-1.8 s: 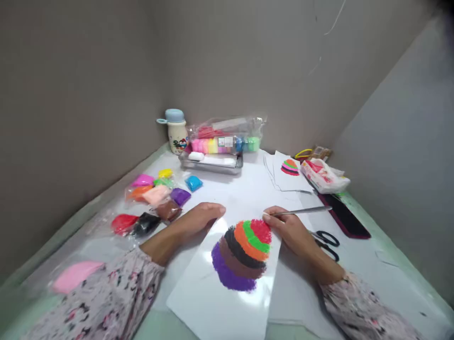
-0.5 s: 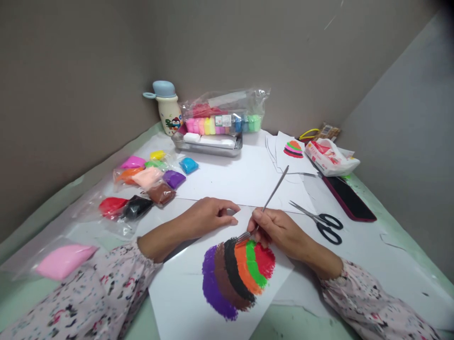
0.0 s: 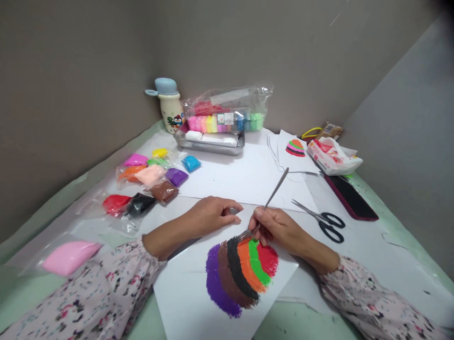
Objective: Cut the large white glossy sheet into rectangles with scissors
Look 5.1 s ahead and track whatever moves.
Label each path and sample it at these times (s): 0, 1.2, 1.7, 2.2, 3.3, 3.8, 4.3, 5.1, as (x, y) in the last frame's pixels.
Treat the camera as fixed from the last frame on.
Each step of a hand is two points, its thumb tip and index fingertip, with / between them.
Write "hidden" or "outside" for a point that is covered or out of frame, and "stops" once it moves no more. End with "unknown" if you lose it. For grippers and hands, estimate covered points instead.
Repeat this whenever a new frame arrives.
white glossy sheet with large striped clay tree: (229, 278) (229, 278) (229, 278) (229, 278) (228, 266) (227, 270) stops
metal fork: (265, 207) (265, 208) (266, 207) (265, 207) (299, 190) (289, 194) (269, 202) (267, 203)
left hand: (240, 221)/(243, 214) (240, 221)/(242, 214) (240, 221)/(242, 214) (240, 221)/(242, 214) (241, 210)/(238, 207) (240, 215)/(237, 212) stops
right hand: (254, 209)/(249, 231) (252, 210)/(247, 232) (253, 208)/(249, 231) (253, 208)/(251, 230) (267, 197)/(267, 192) (276, 192)/(262, 206) (257, 205)/(254, 228) (254, 206)/(253, 228)

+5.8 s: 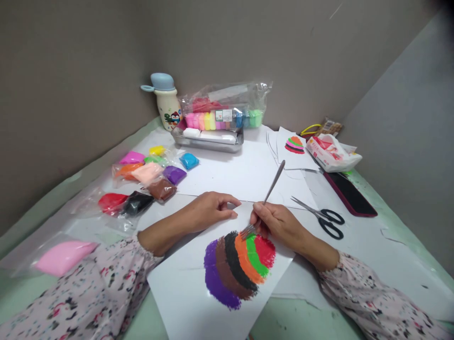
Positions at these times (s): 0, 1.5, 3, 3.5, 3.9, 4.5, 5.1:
white glossy sheet with large striped clay tree: (226, 272) (225, 249) (233, 200) (237, 198) (242, 198) (241, 200) (246, 216)
metal fork: (265, 200) (291, 184) (293, 185) (298, 184) (303, 182) (332, 180) (306, 192)
left hand: (239, 216)/(242, 209) (233, 194)/(233, 189) (209, 161)/(212, 163) (216, 177)/(217, 179) (215, 206)/(218, 192) (219, 205)/(216, 196) (231, 199)/(235, 200)
right hand: (253, 203)/(252, 225) (266, 189)/(261, 194) (260, 196)/(260, 197) (263, 192)/(265, 190) (267, 189)/(268, 186) (308, 168)/(291, 175) (291, 181)/(288, 160)

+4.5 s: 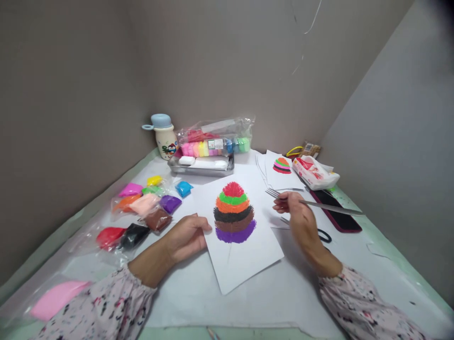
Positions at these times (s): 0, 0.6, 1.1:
white glossy sheet with large striped clay tree: (234, 228) (239, 243) (242, 244)
metal fork: (312, 204) (289, 217) (313, 198)
left hand: (214, 233)/(211, 226) (224, 227)/(228, 227) (218, 212)/(224, 215)
right hand: (291, 193)/(278, 199) (274, 209)/(273, 187) (330, 190)/(277, 193)

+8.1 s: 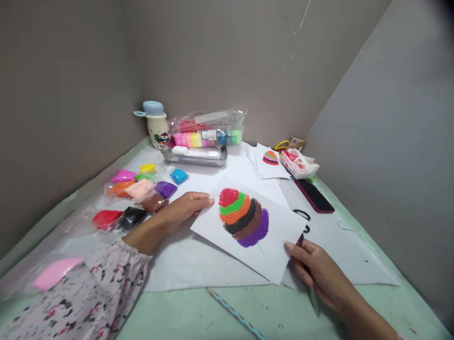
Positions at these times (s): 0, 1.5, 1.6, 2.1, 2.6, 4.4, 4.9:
white glossy sheet with large striped clay tree: (248, 227) (244, 238) (244, 235) (240, 228) (268, 189) (259, 162) (259, 162)
metal fork: (306, 269) (300, 248) (301, 250) (298, 250) (312, 235) (253, 216) hidden
cream cartoon thermos bottle: (158, 131) (158, 131) (158, 131) (158, 131) (158, 131) (158, 131) (154, 141)
left hand: (219, 204)/(207, 211) (220, 217)/(220, 217) (220, 216)/(218, 216) (218, 206)/(221, 201) (220, 208)/(222, 207) (218, 228)/(218, 231) unknown
right hand: (287, 240)/(296, 261) (280, 244)/(287, 270) (280, 244)/(286, 268) (278, 244)/(284, 265) (294, 216)/(295, 237) (169, 131)/(171, 121) (141, 120)/(143, 114)

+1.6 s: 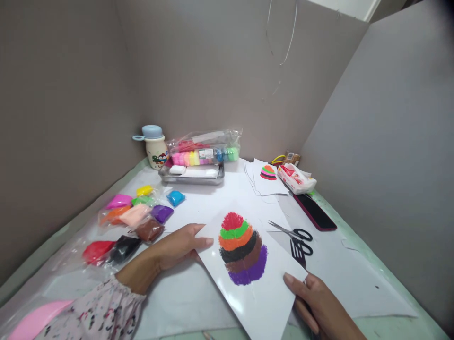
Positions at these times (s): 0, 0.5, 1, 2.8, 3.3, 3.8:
white glossy sheet with large striped clay tree: (245, 263) (241, 254) (268, 209) (257, 179) (257, 179) hidden
metal fork: (306, 280) (302, 280) (316, 263) (253, 241) hidden hidden
cream cartoon thermos bottle: (156, 153) (156, 153) (156, 153) (156, 153) (153, 162) (140, 157)
left hand: (218, 244)/(216, 243) (216, 233)/(219, 226) (218, 236)/(221, 232) (216, 256)/(218, 258) unknown
right hand: (283, 273)/(292, 302) (281, 273)/(289, 297) (296, 240)/(299, 264) (168, 155)/(169, 145) (141, 144)/(143, 137) (129, 136)/(142, 126)

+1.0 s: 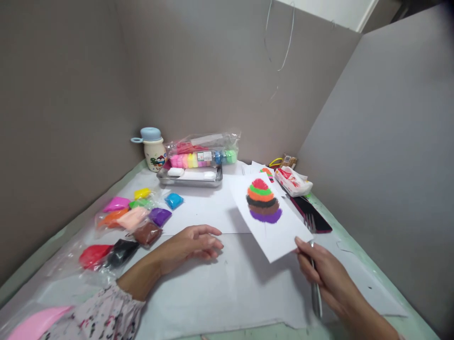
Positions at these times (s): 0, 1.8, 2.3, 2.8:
white glossy sheet with large striped clay tree: (266, 212) (255, 182) (255, 182) hidden
metal fork: (313, 264) (251, 244) hidden hidden
cream cartoon thermos bottle: (155, 156) (155, 156) (152, 164) (138, 159)
left hand: (217, 239)/(220, 234) (215, 258)/(216, 261) unknown
right hand: (293, 243)/(297, 266) (167, 158)/(168, 148) (139, 146)/(142, 139) (128, 138)/(141, 128)

